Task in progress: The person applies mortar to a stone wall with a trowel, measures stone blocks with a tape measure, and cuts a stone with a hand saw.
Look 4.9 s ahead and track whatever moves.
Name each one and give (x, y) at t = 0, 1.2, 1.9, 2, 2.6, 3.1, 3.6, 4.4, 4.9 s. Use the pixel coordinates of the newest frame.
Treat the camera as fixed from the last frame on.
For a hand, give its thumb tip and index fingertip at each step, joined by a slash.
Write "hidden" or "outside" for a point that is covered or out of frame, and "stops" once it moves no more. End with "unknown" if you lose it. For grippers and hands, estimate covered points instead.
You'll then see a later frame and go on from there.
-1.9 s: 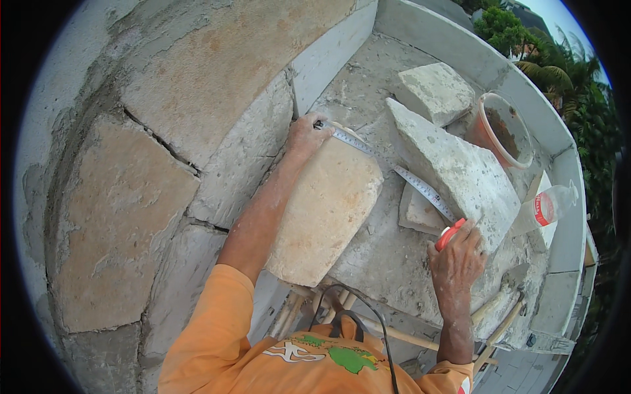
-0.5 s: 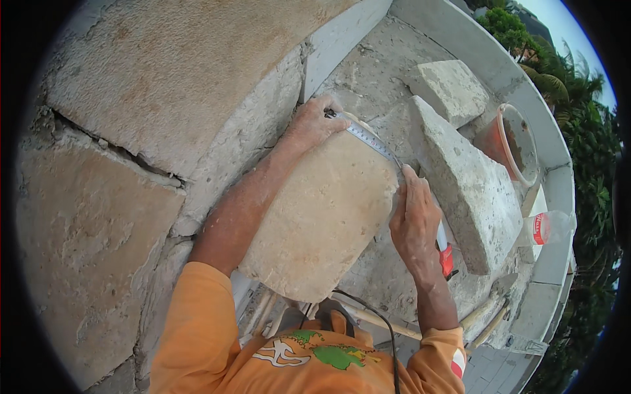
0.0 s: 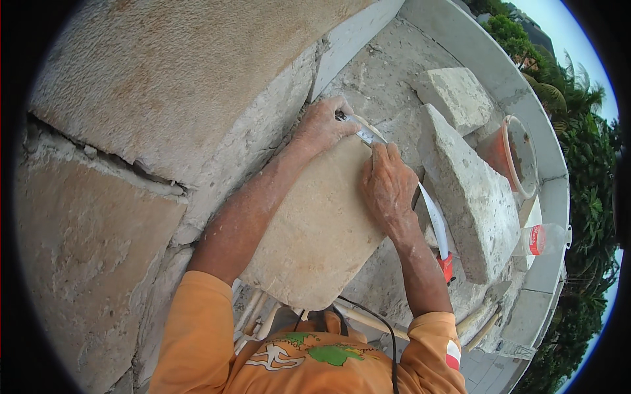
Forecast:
red tape measure: (445, 268) (449, 264) (448, 263) (448, 264) (447, 267) (433, 259) (437, 268) (474, 311) (495, 336)
left hand: (358, 129)/(349, 119) (360, 129)/(348, 120) (358, 128)/(349, 119) (358, 128)/(349, 119) (356, 127)/(348, 118) (355, 120)/(347, 111) (389, 97)/(385, 87) (440, 93)/(427, 53) (303, 171)/(284, 151)
right hand: (369, 166)/(377, 155) (369, 156)/(374, 151) (370, 159)/(377, 155) (369, 158)/(376, 153) (402, 200)/(406, 193) (400, 283)/(403, 268) (424, 273)/(455, 262) (470, 322)/(479, 295) (487, 343)/(490, 333)

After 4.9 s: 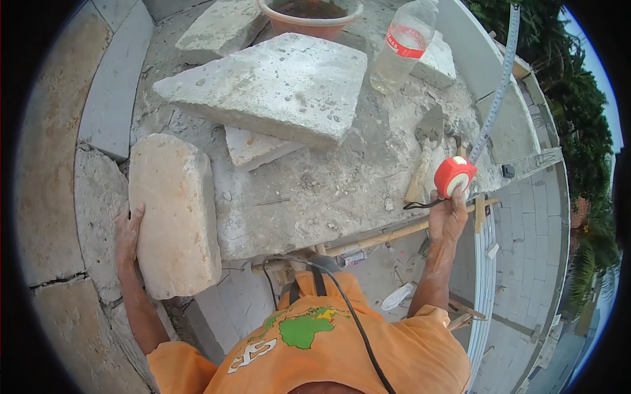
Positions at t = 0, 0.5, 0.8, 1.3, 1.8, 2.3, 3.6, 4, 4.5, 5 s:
beige stone block: (174, 217) (172, 216) (173, 216) (165, 223) (172, 217) (171, 223) (176, 244) (176, 265) (308, 320) (441, 307)
red tape measure: (455, 177) (437, 118) (439, 59) (434, 56) stops
left hand: (143, 206)/(139, 201) (142, 203)/(142, 205) (142, 209)/(145, 204) (142, 211)/(149, 206) (141, 208)/(150, 201) (137, 203)/(146, 196) (128, 220)/(134, 201) (106, 252)/(108, 224) (231, 311)/(198, 263) (425, 302)/(435, 270)
right hand: (460, 189)/(459, 174) (444, 116)/(442, 121) (442, 54)/(444, 61) (445, 55)/(444, 64) (474, 124)/(481, 122) (418, 285)/(423, 283) (395, 350)/(397, 351) (378, 366)/(378, 366) (374, 375)/(371, 376) (315, 380)/(311, 380)

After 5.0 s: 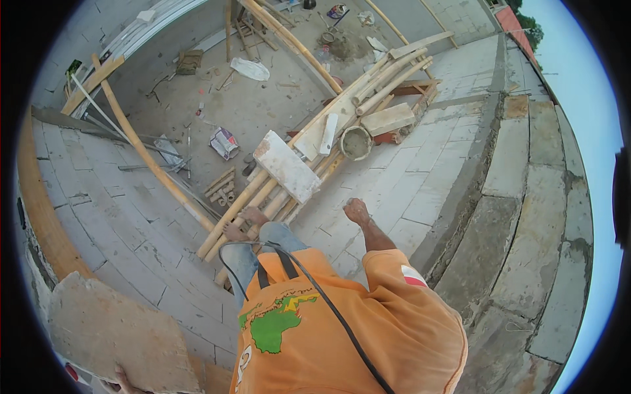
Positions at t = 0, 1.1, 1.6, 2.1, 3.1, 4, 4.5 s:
beige stone block: (118, 337) (193, 183) (211, 176) (197, 184) (245, 156) (281, 166) (284, 166)
orange-handled hand saw: hidden hidden hidden hidden (341, 149) (298, 172) (300, 174)
left hand: (135, 366)/(120, 370) (204, 191)/(188, 156) (203, 178)/(180, 146) (189, 180)/(165, 154) (230, 153)/(222, 142) (276, 159)/(274, 152) (279, 158)/(278, 153)

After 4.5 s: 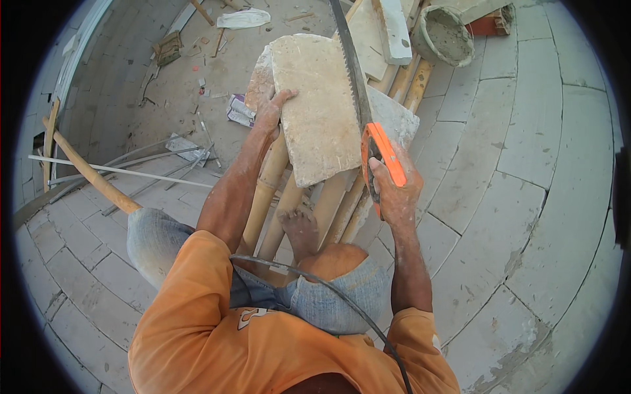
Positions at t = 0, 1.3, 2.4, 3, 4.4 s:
orange-handled hand saw: (366, 118) (326, 115) (326, 119) (327, 121) (329, 133)
left hand: (295, 93)/(294, 85) (302, 114)/(287, 124) (302, 115)/(288, 123) (301, 116)/(288, 121) (304, 118)/(292, 119)
right hand: (374, 162)/(389, 142) (338, 156)/(352, 134) (342, 159)/(354, 137) (344, 162)/(353, 139) (348, 172)/(358, 147)

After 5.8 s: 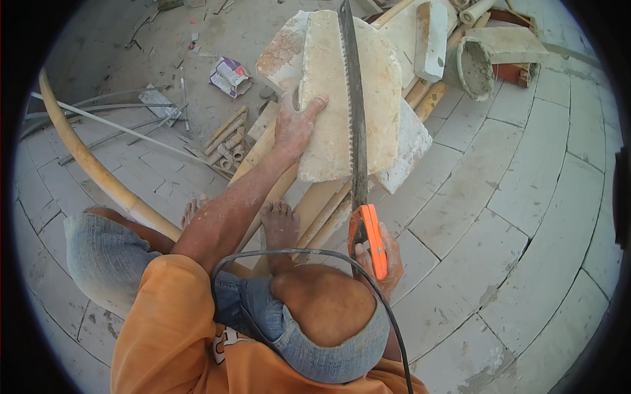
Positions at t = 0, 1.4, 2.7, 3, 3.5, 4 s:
orange-handled hand saw: (360, 177) (358, 147) (360, 148) (359, 188) (355, 190) (356, 183)
left hand: (321, 100)/(300, 95) (322, 101)/(314, 97) stops
right hand: (358, 246)/(380, 226) (358, 209)/(379, 183) (358, 214)/(375, 189) (357, 256)/(375, 235) (355, 252)/(370, 231) (358, 248)/(375, 225)

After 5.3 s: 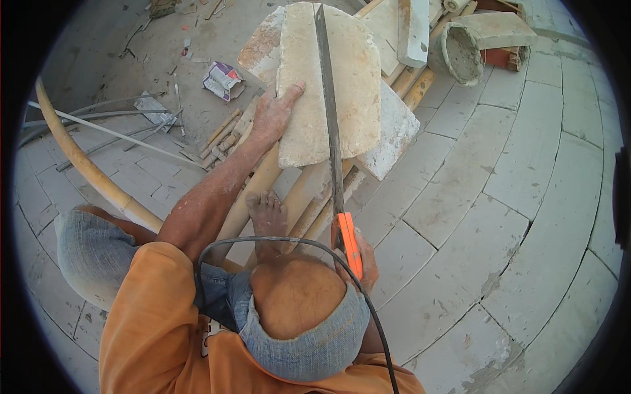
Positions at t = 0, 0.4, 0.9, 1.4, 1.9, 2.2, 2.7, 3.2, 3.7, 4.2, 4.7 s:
orange-handled hand saw: (337, 177) (336, 184) (337, 168) (343, 154) (348, 178) (333, 178) (331, 161) (338, 184) (333, 188) (330, 187) (328, 184)
right hand: (336, 241)/(355, 220) (346, 239)/(356, 221) (352, 233)/(365, 216) (355, 202)/(358, 187) (347, 243)/(363, 227) (346, 247)/(360, 228) (341, 227)/(349, 206) (352, 231)/(358, 217) (334, 247)/(350, 232) (347, 241)/(352, 231) (335, 246)/(346, 231)

